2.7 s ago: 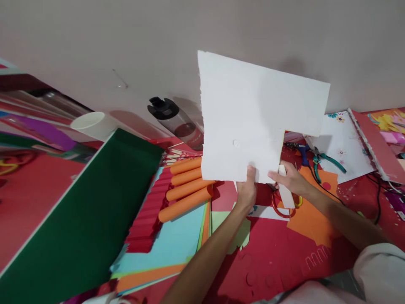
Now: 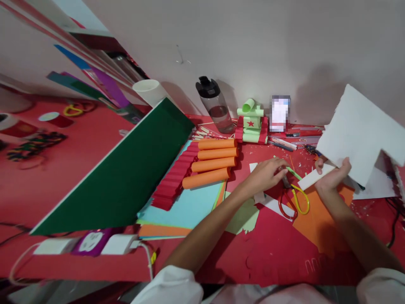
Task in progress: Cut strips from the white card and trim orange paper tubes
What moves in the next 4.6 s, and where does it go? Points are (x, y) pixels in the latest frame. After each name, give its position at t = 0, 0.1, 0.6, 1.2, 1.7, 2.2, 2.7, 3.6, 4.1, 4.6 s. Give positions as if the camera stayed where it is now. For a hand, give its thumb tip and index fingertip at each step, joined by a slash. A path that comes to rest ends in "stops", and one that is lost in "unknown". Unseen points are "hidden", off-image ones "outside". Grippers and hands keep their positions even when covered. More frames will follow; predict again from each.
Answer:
large white card sheet: (359, 135) (358, 135) (352, 143) (355, 150) (349, 156) stops
wide white card strip: (315, 177) (317, 175) (317, 175) (317, 175) (319, 180) (338, 174) (318, 174) (306, 171) (289, 178) (283, 188)
plain white card strip: (257, 191) (257, 191) (258, 189) (259, 186) (271, 194) (271, 188) (277, 201) (263, 176) (273, 173) (280, 176)
white strip with flower print: (277, 205) (277, 205) (277, 205) (277, 205) (277, 205) (277, 205) (285, 211) (268, 185) (261, 187) (271, 186)
right hand: (349, 156)/(334, 156) (352, 156)/(338, 155) (333, 148)/(326, 153) (347, 147)/(334, 152) (323, 145)/(324, 154) (340, 139)/(340, 141) (310, 152)/(313, 152) (301, 166)/(296, 163) (289, 179)/(283, 176) (288, 188)/(284, 189)

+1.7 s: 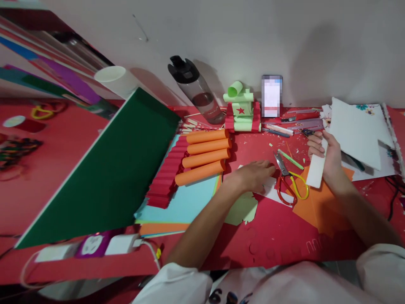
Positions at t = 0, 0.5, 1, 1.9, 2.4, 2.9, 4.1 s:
wide white card strip: (317, 165) (337, 157) (316, 159) (303, 157) (286, 165) (281, 176) (263, 150)
plain white card strip: (269, 182) (268, 177) (275, 190) (258, 166) (269, 162) (276, 164) hidden
white strip with flower print: (277, 196) (277, 196) (285, 199) (265, 176) (257, 177) (267, 175) (253, 160)
left hand: (262, 191)/(272, 175) (261, 180)/(268, 178) (269, 202)/(274, 189) (256, 173)/(260, 166) (257, 167)/(269, 154) (261, 184)/(267, 166) (258, 153)/(262, 147)
right hand: (321, 127)/(322, 137) (340, 119)/(340, 121) (307, 136)/(310, 136) (298, 152)/(292, 149) (286, 166)/(280, 164) (285, 175)/(282, 176) (268, 154)/(264, 156)

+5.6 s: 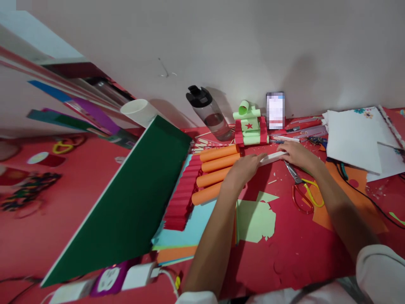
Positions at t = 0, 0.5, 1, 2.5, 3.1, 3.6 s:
left hand: (256, 162)/(265, 155) (252, 162)/(262, 156) (253, 163)/(261, 155) (253, 163)/(256, 158) (253, 164)/(256, 159) (219, 155)/(221, 146)

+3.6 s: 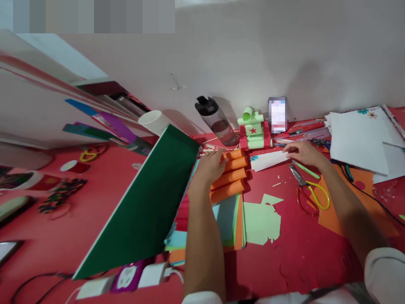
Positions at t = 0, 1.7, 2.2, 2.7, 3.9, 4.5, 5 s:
orange paper tube: (230, 155) (262, 144) (266, 142) (266, 142) (263, 143) stops
left hand: (225, 159)/(226, 151) (257, 141)/(245, 129) (254, 140)/(244, 128) (254, 139)/(242, 128) (250, 139)/(242, 130) (251, 140)/(242, 130) (248, 140)/(241, 131)
right hand: (287, 155)/(283, 154) (283, 142)/(283, 137) (285, 143)/(285, 136) (283, 144)/(284, 136) (286, 143)/(282, 138) (279, 143)/(278, 138) (279, 144)/(280, 136)

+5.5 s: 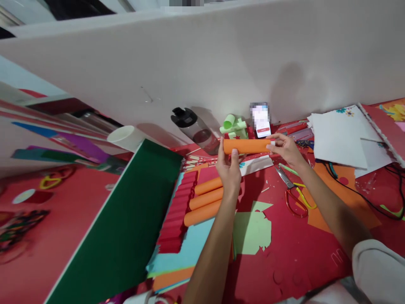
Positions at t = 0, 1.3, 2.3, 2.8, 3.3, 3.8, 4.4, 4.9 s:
red and yellow scissors: (294, 189) (294, 189) (294, 189) (293, 194) (272, 175) (269, 179) (278, 190) (301, 196)
orange paper tube: (247, 146) (248, 147) (229, 149) (230, 147) (235, 148) (232, 146) (235, 164) (237, 174)
left hand: (236, 148)/(223, 135) (227, 147)/(223, 142) (229, 144)/(227, 144) (230, 143)/(227, 144) (237, 144)/(232, 144) (234, 143)/(232, 145) (235, 163)/(235, 163) (236, 172)/(237, 172)
right hand: (265, 147)/(266, 140) (264, 150)/(264, 142) (271, 158)/(273, 155) (279, 180)/(279, 176) (265, 158)/(266, 158) (268, 168)/(268, 165) (275, 177)/(276, 170) (292, 185)/(281, 167)

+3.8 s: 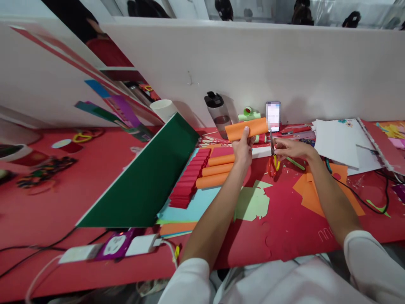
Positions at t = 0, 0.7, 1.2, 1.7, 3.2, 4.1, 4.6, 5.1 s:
red and yellow scissors: (273, 156) (280, 166) (300, 166) hidden (279, 174) (287, 171) (290, 169) (290, 168)
orange paper tube: (246, 129) (247, 143) (246, 152) (249, 149) (248, 152) (258, 146) (261, 145) (263, 144)
left hand: (249, 126)/(246, 129) (248, 140)/(247, 143) (247, 149)/(246, 152) (250, 148)/(247, 148) (248, 149)/(245, 149) (238, 149)/(234, 145) (237, 146)/(239, 154) (247, 147)/(243, 154)
right hand: (273, 153)/(273, 151) (278, 160)/(279, 155) (292, 162)/(285, 150) unknown

